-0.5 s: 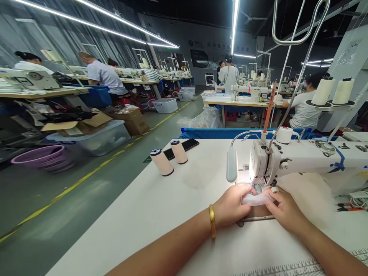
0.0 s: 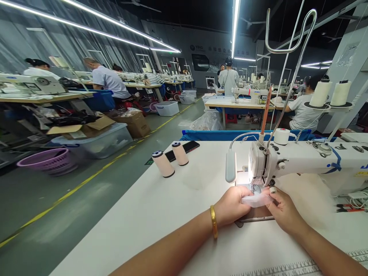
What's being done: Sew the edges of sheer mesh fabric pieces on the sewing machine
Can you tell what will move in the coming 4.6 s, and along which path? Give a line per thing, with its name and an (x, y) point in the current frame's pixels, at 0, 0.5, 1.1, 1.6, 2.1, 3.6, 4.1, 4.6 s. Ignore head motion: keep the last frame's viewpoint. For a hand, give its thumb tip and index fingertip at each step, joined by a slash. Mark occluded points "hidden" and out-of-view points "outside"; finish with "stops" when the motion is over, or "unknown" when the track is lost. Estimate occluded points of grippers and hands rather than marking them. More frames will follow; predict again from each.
sheer pale mesh fabric piece: (257, 200) (259, 197) (257, 217) (256, 212) (256, 210) (255, 204) (255, 203) (254, 199)
left hand: (248, 207)/(251, 209) (252, 205)/(248, 208) (256, 218)/(255, 224) (250, 217)/(252, 228) (249, 208)/(252, 215) (248, 207)/(254, 212) (246, 210)/(253, 214) (246, 201)/(251, 208)
right hand: (264, 196)/(260, 202) (265, 193)/(260, 199) (260, 220)/(262, 228) (262, 220)/(261, 226) (262, 209)/(259, 215) (264, 209)/(256, 211) (266, 208)/(256, 209) (265, 203)/(256, 202)

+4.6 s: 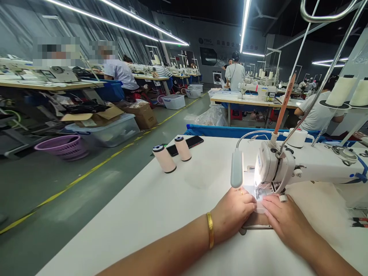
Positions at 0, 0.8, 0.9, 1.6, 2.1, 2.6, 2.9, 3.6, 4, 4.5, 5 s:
sheer pale mesh fabric piece: (259, 203) (258, 197) (258, 195) (261, 213) (264, 208) (262, 201) (261, 208) (260, 213) (261, 210) (262, 205) (262, 212)
left hand: (251, 205)/(256, 213) (258, 210)/(252, 198) (259, 215)/(248, 198) (254, 219)/(253, 218) (262, 244)/(259, 209) (260, 203)/(253, 205) (251, 208)/(255, 213) (255, 221)/(255, 223) (254, 215)/(255, 219) (250, 214)/(258, 214) (257, 220)/(257, 231)
right hand: (270, 209)/(260, 207) (269, 204)/(262, 194) (271, 204)/(264, 195) (274, 217)/(264, 221) (271, 210)/(268, 221) (268, 201)/(264, 210) (264, 217)/(267, 225) (265, 225)/(263, 222) (267, 220)/(263, 219) (271, 212)/(264, 218) (268, 222)/(265, 230)

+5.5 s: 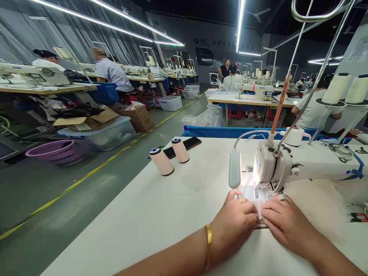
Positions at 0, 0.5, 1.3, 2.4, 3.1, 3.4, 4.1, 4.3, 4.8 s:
sheer pale mesh fabric piece: (259, 206) (259, 203) (256, 196) (250, 219) (251, 212) (255, 217) stops
left hand: (256, 218)/(259, 225) (253, 211)/(257, 218) (250, 203)/(253, 196) (239, 214)/(239, 216) (254, 212)/(244, 217) (260, 211)/(246, 216) (256, 211)/(244, 216) (256, 211)/(245, 217) (255, 212)/(247, 218)
right hand: (267, 218)/(261, 222) (270, 212)/(259, 212) (267, 205)/(258, 198) (260, 236)/(247, 239) (269, 214)/(264, 216) (265, 193)/(263, 186) (267, 187)/(261, 183) (274, 207)/(270, 210) (342, 210)/(332, 195)

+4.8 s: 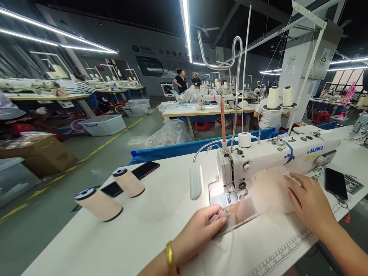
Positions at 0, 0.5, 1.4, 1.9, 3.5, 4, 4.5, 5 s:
sheer pale mesh fabric piece: (227, 222) (223, 222) (226, 224) (226, 223) (232, 217) (232, 215) (231, 213) (232, 218)
left hand: (226, 218)/(220, 227) (225, 220)/(218, 226) (227, 220)/(229, 230) (229, 221)/(235, 217) (225, 220)/(230, 217) (224, 216)/(227, 218) (224, 223)/(226, 228) (237, 259)/(229, 243)
right hand: (289, 187)/(283, 178) (227, 225)/(228, 220) (228, 216)/(231, 221) (228, 216)/(230, 224) (239, 206)/(235, 214) (239, 205)/(233, 208) unknown

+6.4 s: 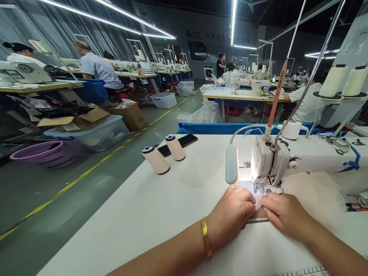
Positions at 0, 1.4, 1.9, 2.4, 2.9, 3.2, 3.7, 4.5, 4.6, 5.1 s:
sheer pale mesh fabric piece: (258, 203) (257, 198) (257, 196) (257, 194) (252, 199) (265, 204) (263, 203) (258, 201) stops
left hand: (254, 206)/(254, 216) (250, 203)/(254, 210) (251, 199)/(253, 205) (251, 199)/(252, 205) (258, 216)/(239, 203) (259, 228)/(245, 215) (262, 233)/(260, 215) (258, 228)/(258, 211) (259, 228)/(257, 212) (258, 220)/(256, 210)
right hand: (269, 206)/(262, 211) (270, 200)/(259, 197) (269, 197)/(259, 194) (268, 195)/(258, 190) (268, 203)/(257, 200) (282, 192)/(277, 198) (276, 196)/(265, 196) (269, 206)/(258, 209) (269, 206)/(257, 208) (271, 202)/(257, 200)

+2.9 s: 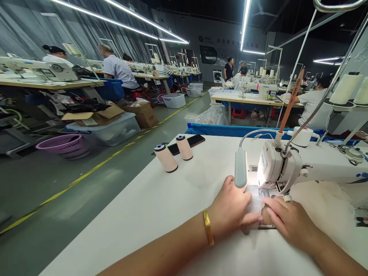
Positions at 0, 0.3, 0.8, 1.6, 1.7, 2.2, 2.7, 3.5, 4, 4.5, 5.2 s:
sheer pale mesh fabric piece: (258, 204) (270, 210) (268, 208) (263, 207) (264, 207) (263, 205) (262, 199) (256, 191) (247, 188) (207, 255) (206, 175)
left hand: (263, 222)/(244, 207) (264, 235)/(250, 220) (267, 240)/(265, 221) (263, 234)/(263, 217) (264, 234)/(262, 217) (263, 227)/(261, 215) (257, 211)/(258, 208) (253, 180)/(251, 180) unknown
right hand: (273, 209)/(262, 205) (288, 199)/(283, 205) (282, 203)/(271, 201) (274, 213)/(263, 214) (274, 212)/(262, 214) (277, 209)/(262, 205) (276, 211)/(261, 209) (277, 206)/(262, 197) (273, 219)/(258, 214) (211, 257)/(207, 216) (214, 154)/(217, 159)

